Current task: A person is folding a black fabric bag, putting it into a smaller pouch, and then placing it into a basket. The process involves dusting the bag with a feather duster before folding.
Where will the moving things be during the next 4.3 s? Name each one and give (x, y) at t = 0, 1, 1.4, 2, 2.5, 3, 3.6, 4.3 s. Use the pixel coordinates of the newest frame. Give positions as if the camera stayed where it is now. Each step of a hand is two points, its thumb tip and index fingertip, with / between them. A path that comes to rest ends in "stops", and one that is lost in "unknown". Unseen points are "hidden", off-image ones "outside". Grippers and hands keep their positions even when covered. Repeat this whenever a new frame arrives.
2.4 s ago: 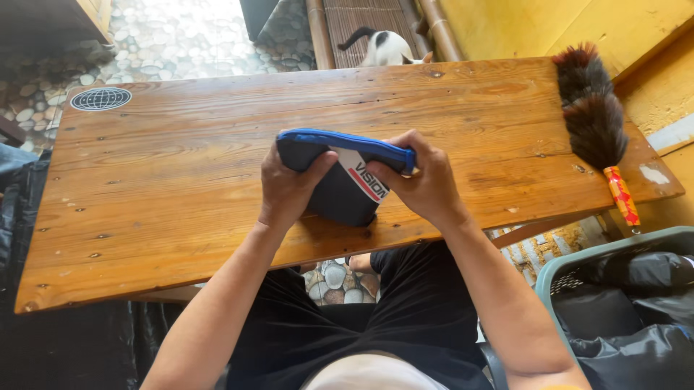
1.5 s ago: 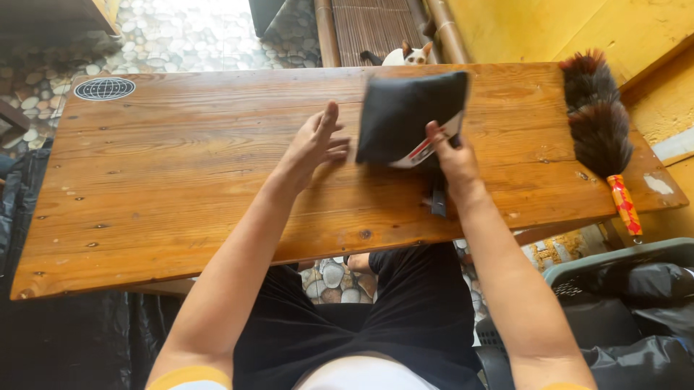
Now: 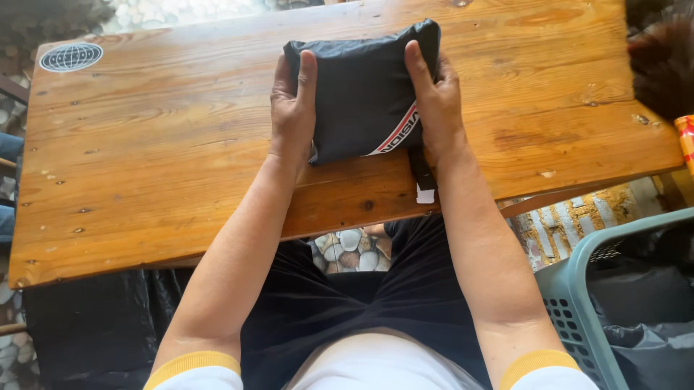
black zip pouch with VISION label: (363, 97) (356, 125) (359, 128) (358, 125) (366, 79) (337, 110) (338, 108) (329, 109)
left hand: (307, 57)/(308, 43) (340, 83)/(324, 53) (346, 91)/(332, 69) (344, 92)/(307, 79) (335, 91)/(306, 34) (325, 133)/(296, 64) (330, 168)/(307, 92) (283, 129)/(278, 84)
right hand: (412, 47)/(403, 51) (360, 84)/(371, 58) (357, 91)/(372, 68) (368, 82)/(382, 50) (408, 51)/outside (360, 110)/(360, 51) (356, 162)/(360, 79) (368, 122)/(365, 82)

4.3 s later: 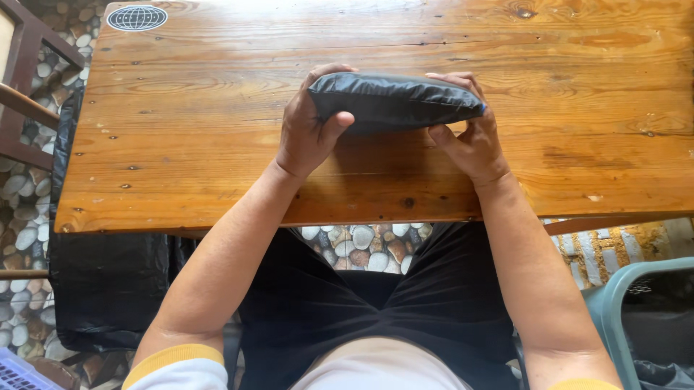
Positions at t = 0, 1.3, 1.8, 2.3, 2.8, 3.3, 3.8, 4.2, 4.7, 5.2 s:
black zip pouch with VISION label: (393, 103) (383, 85) (387, 83) (393, 80) (399, 73) (401, 76) (409, 87) (551, 126) outside outside
left hand: (347, 116)/(345, 72) (349, 86)/(324, 36) (365, 111)/(319, 43) (367, 115)/(332, 42) (368, 118)/(330, 40) (360, 100)/(354, 69) (362, 76)/(358, 64) (464, 85)/(475, 103) outside outside
right hand: (428, 121)/(431, 81) (416, 76)/(428, 80) (418, 72)/(429, 82) (424, 71)/(434, 78) (431, 66)/(438, 70) (429, 68)/(434, 63) (435, 77)/(439, 69) (572, 98)/(571, 91) outside outside

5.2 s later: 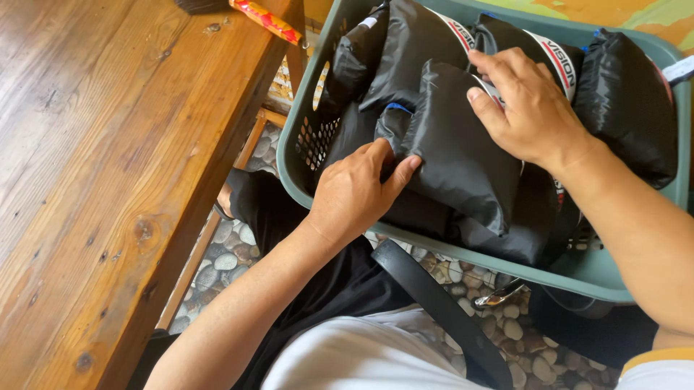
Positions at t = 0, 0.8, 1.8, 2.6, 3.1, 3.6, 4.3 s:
black zip pouch with VISION label: (461, 143) (547, 187) (528, 264) hidden hidden hidden hidden
left hand: (415, 164)/(381, 170) (509, 233)/(465, 229) (397, 210)/(384, 199) outside outside outside outside
right hand: (475, 94)/(472, 55) (556, 128)/(556, 104) (446, 107)/(452, 96) outside outside outside outside

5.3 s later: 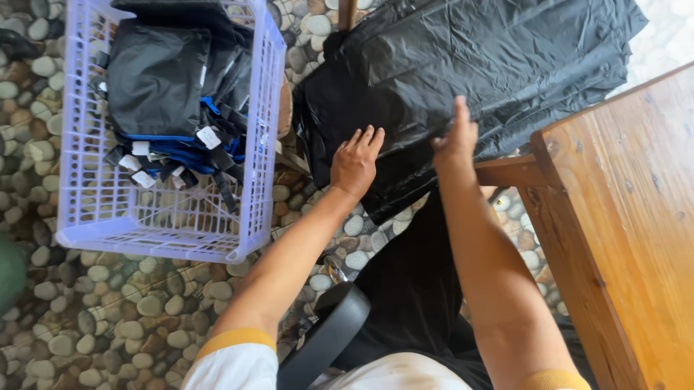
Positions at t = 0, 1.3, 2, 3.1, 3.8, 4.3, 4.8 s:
large black fabric bag: (472, 81) outside outside outside outside outside outside
left hand: (369, 151)/(382, 130) (651, 199)/outside (655, 225)/outside outside outside outside outside
right hand: (459, 89)/(466, 114) outside outside outside unknown

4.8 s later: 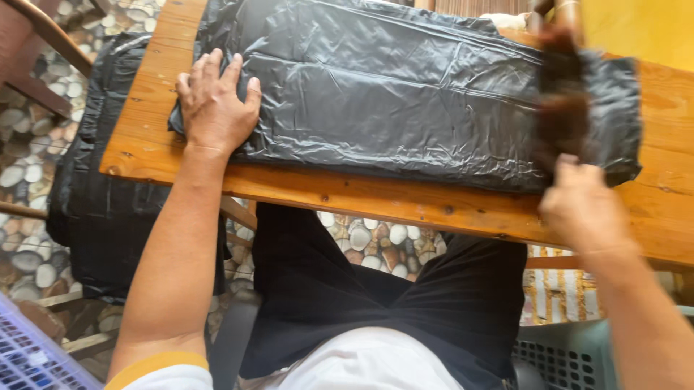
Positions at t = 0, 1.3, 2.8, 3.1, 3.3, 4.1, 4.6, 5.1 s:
large black fabric bag: (407, 97) (402, 93) (435, 46) (406, 156) (429, 192) (440, 116) (452, 115) (464, 115)
feather duster with orange handle: (562, 119) outside outside outside outside outside outside (357, 161)
left hand: (256, 81)/(239, 57) (259, 41)/(184, 22) outside unknown
right hand: (567, 195)/(567, 167) (682, 164)/outside outside/(671, 154) outside outside (632, 185)/(632, 171) outside (395, 233)/(377, 180)

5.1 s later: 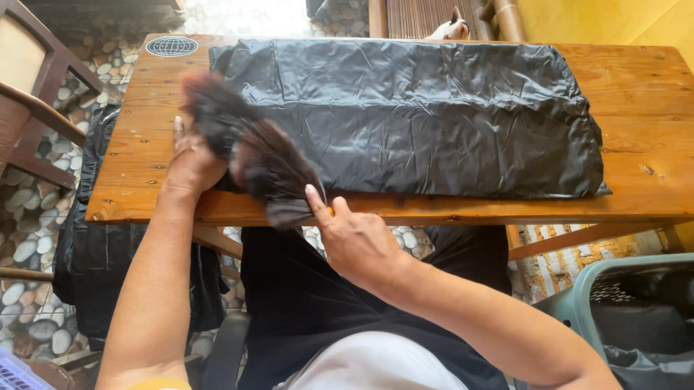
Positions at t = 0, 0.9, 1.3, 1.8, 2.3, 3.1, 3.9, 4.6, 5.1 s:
large black fabric bag: (403, 117) (397, 116) (389, 117) (395, 118) (395, 125) (574, 43) (383, 150) (384, 104) (388, 109)
feather duster with orange handle: (266, 163) (381, 145) (646, 114) (629, 90) stops
left hand: (232, 139)/(224, 112) (238, 133)/(227, 112) (238, 132)/(226, 112) (249, 88)/(201, 96) (237, 79)/(228, 83) unknown
right hand: (345, 229)/(322, 185) (433, 207)/(419, 174) (646, 168)/(655, 146) (581, 96)/(610, 92) (571, 95)/(564, 94) (654, 102)/(630, 100) (580, 169)/(568, 145) (573, 134)/(578, 128) (448, 111)/(456, 81)

